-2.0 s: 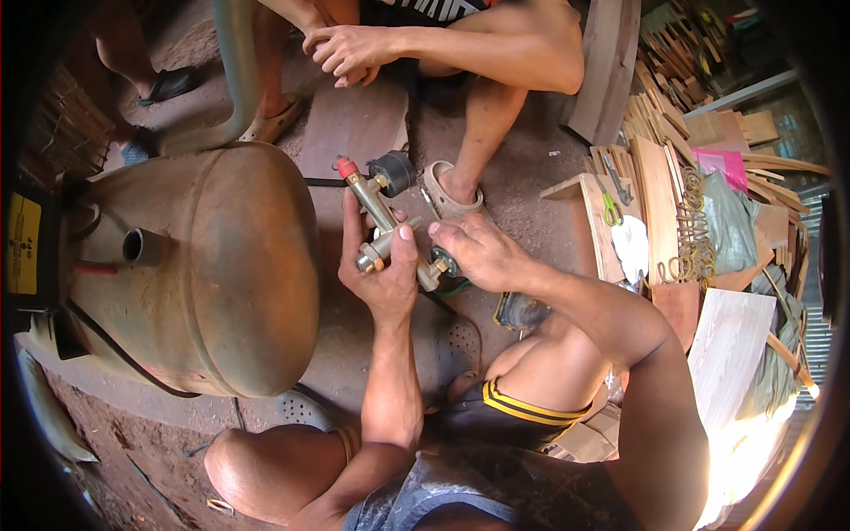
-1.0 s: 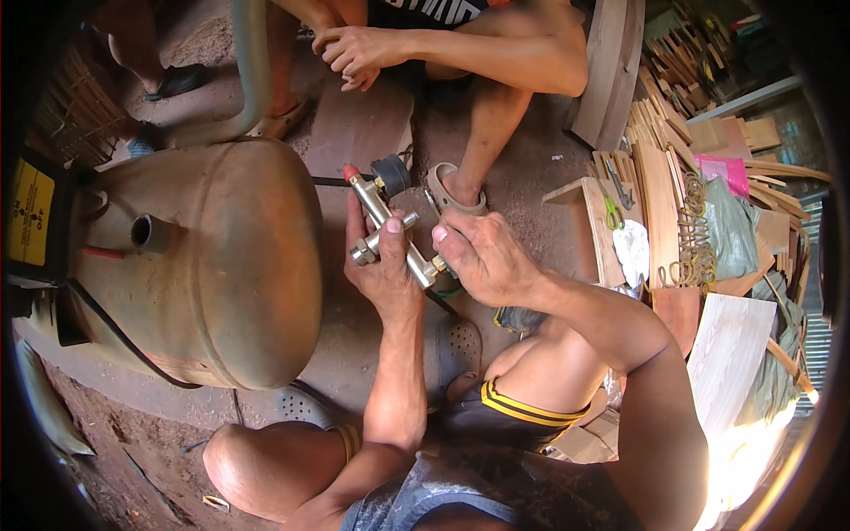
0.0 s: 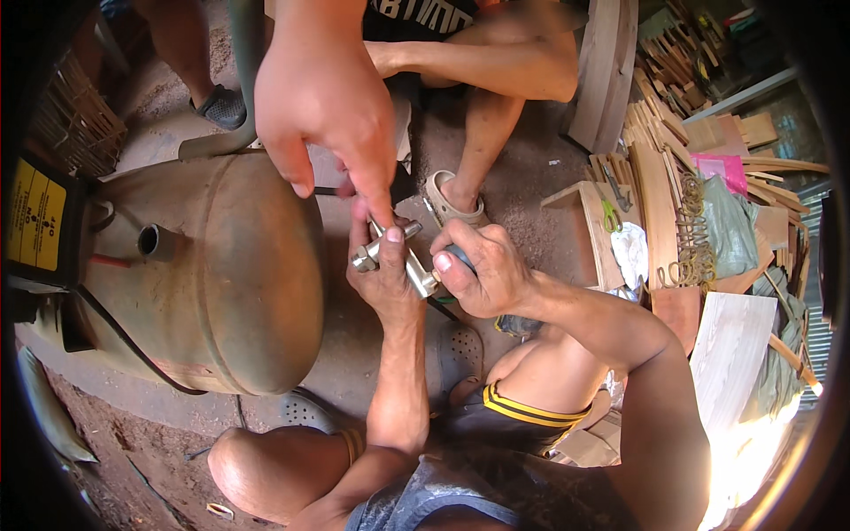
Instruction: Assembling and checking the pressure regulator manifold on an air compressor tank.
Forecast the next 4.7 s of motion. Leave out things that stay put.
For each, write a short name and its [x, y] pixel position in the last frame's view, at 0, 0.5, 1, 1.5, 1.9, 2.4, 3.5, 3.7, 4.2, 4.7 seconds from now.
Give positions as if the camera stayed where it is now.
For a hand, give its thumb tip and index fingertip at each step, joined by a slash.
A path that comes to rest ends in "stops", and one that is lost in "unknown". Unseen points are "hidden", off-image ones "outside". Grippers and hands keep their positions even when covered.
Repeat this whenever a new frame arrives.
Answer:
metal regulator manifold with red knob and valves: [401, 247] [398, 244] [404, 243] [397, 238] [400, 239] [393, 231] [347, 126] [268, 133] outside outside
black pressure gauge with cloudy face: [457, 260] [455, 260] [452, 259] [456, 256] [457, 263] [441, 259] [264, 232] [204, 275] [237, 108] [231, 37]
left hand: [394, 225]/[364, 195] [395, 221]/[390, 214] [389, 217]/[373, 192] [394, 223]/[365, 194] [399, 220]/[357, 191] [384, 216]/[370, 187] [232, 112]/[312, 46] [152, 104]/[248, 31] [179, 295]/[136, 147] [302, 313]/[145, 213]
right hand: [436, 261]/[442, 253] [431, 247]/[441, 250] [431, 266]/[436, 249] [439, 241]/[446, 245] [438, 232]/[442, 248] [439, 302]/[419, 238] [420, 186]/[400, 108] [294, 206]/[277, 77] [326, 49]/outside [333, 25]/outside

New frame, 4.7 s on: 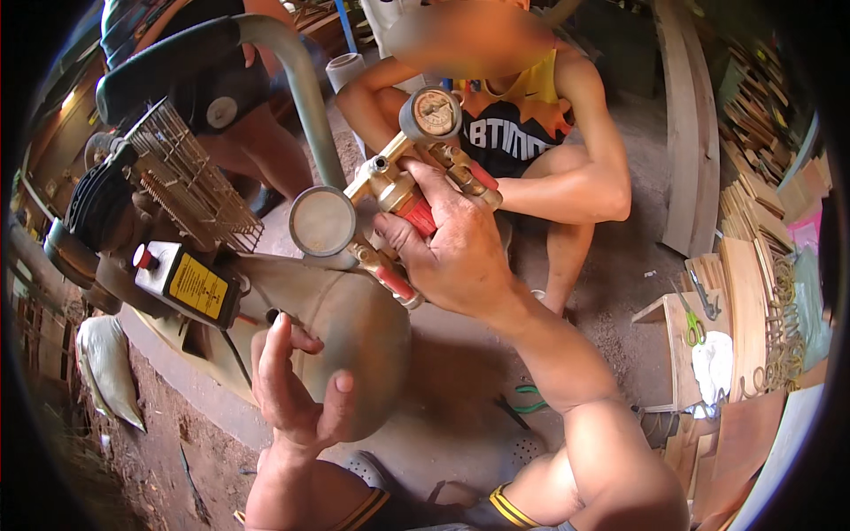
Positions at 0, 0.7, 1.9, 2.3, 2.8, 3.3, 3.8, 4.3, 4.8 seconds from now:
metal regulator manifold with red knob and valves: [396, 192] [419, 180] [403, 209] [400, 277] [395, 306] [402, 298] [399, 283] [391, 286] [389, 286]
black pressure gauge with cloudy face: [323, 222] [330, 240] [330, 254] [350, 345] [353, 387] [374, 371] [361, 348] stops
left hand: [348, 380]/[276, 310] [364, 364]/[353, 339] [363, 374]/[314, 333] [368, 438]/[253, 318] [408, 404]/[345, 316] [402, 389]/[345, 300] [336, 481]/[224, 358] [262, 382]/[202, 289] [282, 396]/[221, 286]
right hand: [379, 218]/[402, 163] [394, 209]/[428, 139] [394, 241]/[407, 189] [410, 303]/[406, 259] [416, 336]/[412, 295] [415, 330]/[401, 280] [417, 311]/[430, 298] [411, 319]/[394, 277] [412, 308]/[422, 294]

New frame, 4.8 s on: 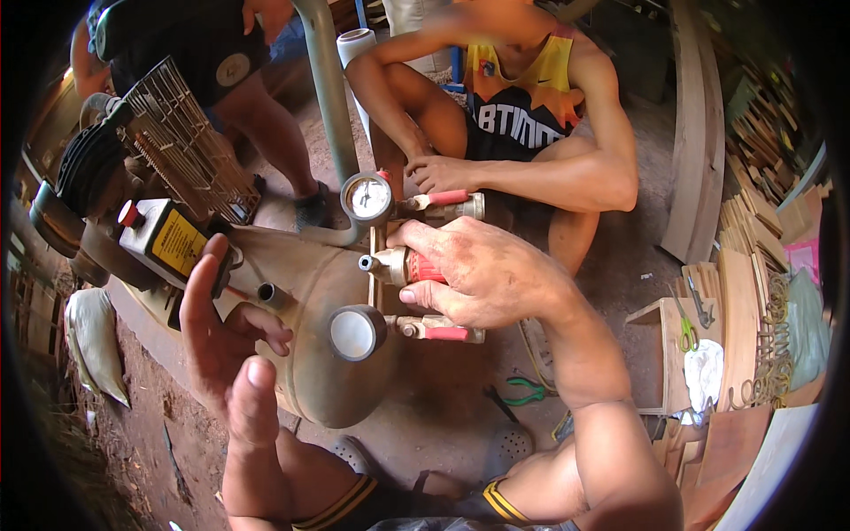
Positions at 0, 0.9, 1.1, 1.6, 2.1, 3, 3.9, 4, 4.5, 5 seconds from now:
metal regulator manifold with red knob and valves: [394, 265] [396, 266] [394, 265] [401, 286] [407, 283] [400, 280] [391, 273] [389, 274] [398, 277] [394, 279]
black pressure gauge with cloudy face: [356, 333] [354, 335] [352, 336] [370, 363] [381, 354] [364, 354] [353, 342] [353, 342] [368, 339] [362, 344]
left hand: [277, 386]/[212, 257] [271, 391]/[207, 264] [259, 388]/[203, 266] [271, 370]/[259, 344] [333, 362]/[335, 345] [187, 317]/[223, 273] [190, 307]/[225, 276] [192, 307]/[230, 273] [225, 291]/[306, 250] [206, 305]/[277, 244]
right hand: [417, 291]/[429, 276] [420, 292]/[427, 263] [410, 295]/[401, 256] [419, 314]/[397, 265] [426, 315]/[407, 265] [421, 314]/[405, 262] [413, 303]/[416, 269] [415, 305]/[411, 266] [413, 309]/[396, 261] [410, 308]/[396, 260]

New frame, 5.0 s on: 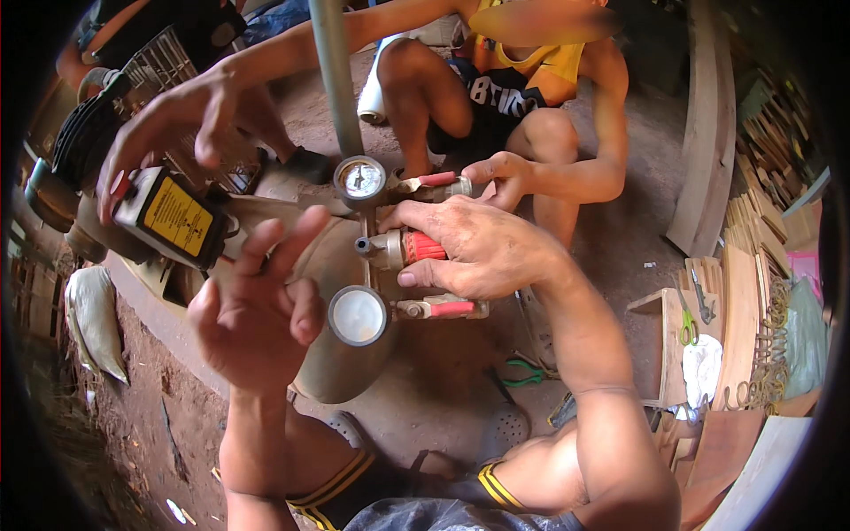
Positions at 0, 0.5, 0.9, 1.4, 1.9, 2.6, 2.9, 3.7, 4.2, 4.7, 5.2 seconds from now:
metal regulator manifold with red knob and valves: [393, 250] [395, 250] [404, 248] [396, 248] [388, 251] [396, 248] [392, 251] [398, 246] [398, 232] [389, 241] [375, 246]
black pressure gauge with cloudy face: [357, 316] [360, 322] [380, 314] [372, 302] [356, 314] [367, 309] [362, 311] [373, 303] [365, 295] [354, 313] [338, 322]
left hand: [196, 273]/[271, 210] [227, 260]/[314, 215] [237, 253]/[301, 213] [204, 306]/[225, 248] [190, 301]/[216, 256] [185, 298]/[224, 234] [185, 294]/[225, 233] [190, 289]/[217, 244] [153, 251]/[89, 184] [185, 252]/[120, 161] [176, 259]/[99, 174]
right hand: [409, 279]/[396, 230] [411, 280]/[394, 226] [419, 283]/[403, 229] [411, 275]/[397, 233] [405, 280]/[389, 233] [411, 279]/[399, 228] [407, 277]/[395, 229] [411, 273]/[400, 228] [414, 258]/[401, 213] [406, 273]/[394, 225] [395, 272]/[397, 241]

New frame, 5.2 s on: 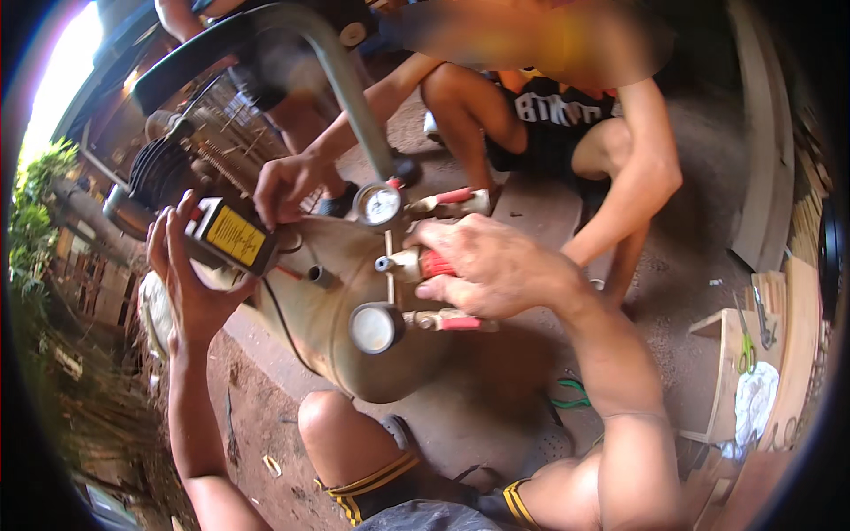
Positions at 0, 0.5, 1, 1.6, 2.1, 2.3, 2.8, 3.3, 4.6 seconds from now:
metal regulator manifold with red knob and valves: [410, 264] [403, 274] [395, 275] [383, 263] [388, 252] [390, 242] [360, 246] [343, 249] [308, 257]
black pressure gauge with cloudy face: [375, 328] [371, 335] [363, 336] [348, 315] [352, 294] [362, 270] [360, 203] [313, 253] [274, 298]
left hand: [245, 268]/[175, 202] [207, 250]/[185, 207] [189, 222]/[182, 204] [295, 377]/[231, 347] [341, 350]/[284, 311] [320, 333]/[286, 295] [302, 293]/[302, 265] [303, 300]/[282, 271] [281, 289]/[278, 265]
right hand: [427, 288]/[432, 259] [421, 298]/[419, 263] [413, 298]/[407, 259] [396, 288]/[395, 251] [390, 275]/[394, 234] [388, 265]/[388, 228] [366, 241]/[360, 231] [335, 258]/[342, 235] [324, 269]/[332, 260]

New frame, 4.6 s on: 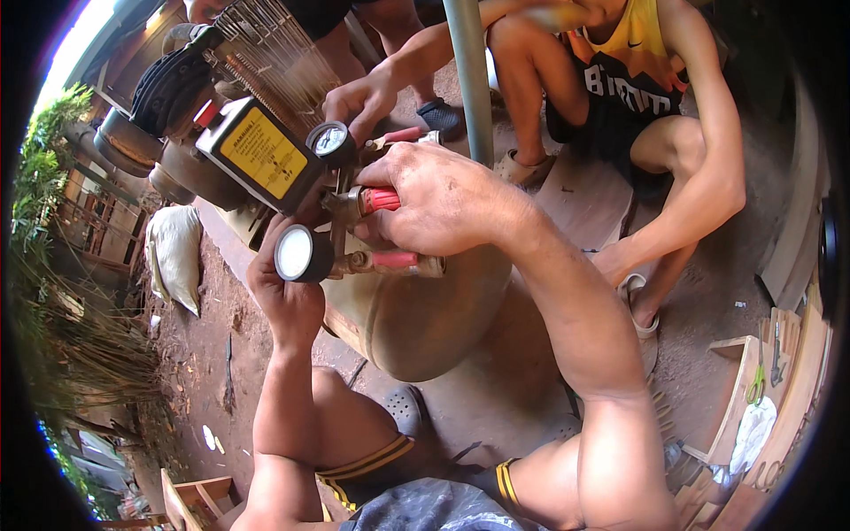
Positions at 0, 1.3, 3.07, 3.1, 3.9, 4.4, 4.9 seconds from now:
metal regulator manifold with red knob and valves: [353, 204] [349, 204] [340, 193] [342, 188] [346, 205] [342, 181] [346, 182]
black pressure gauge with cloudy face: [303, 254] [293, 259] hidden hidden [293, 236] [289, 235] [296, 244]
left hand: [311, 241]/[310, 211] [267, 220]/[273, 181] [235, 209]/[264, 172] [233, 208]/[264, 170] [265, 207]/[264, 181] [290, 221]/[274, 190] [196, 200]/[238, 155]
right hand: [373, 222]/[382, 212] [361, 232]/[376, 214] [360, 198]/[354, 191] [360, 197]/[352, 191] [358, 207]/[366, 200] [354, 209]/[364, 199] [361, 211]/[384, 199]

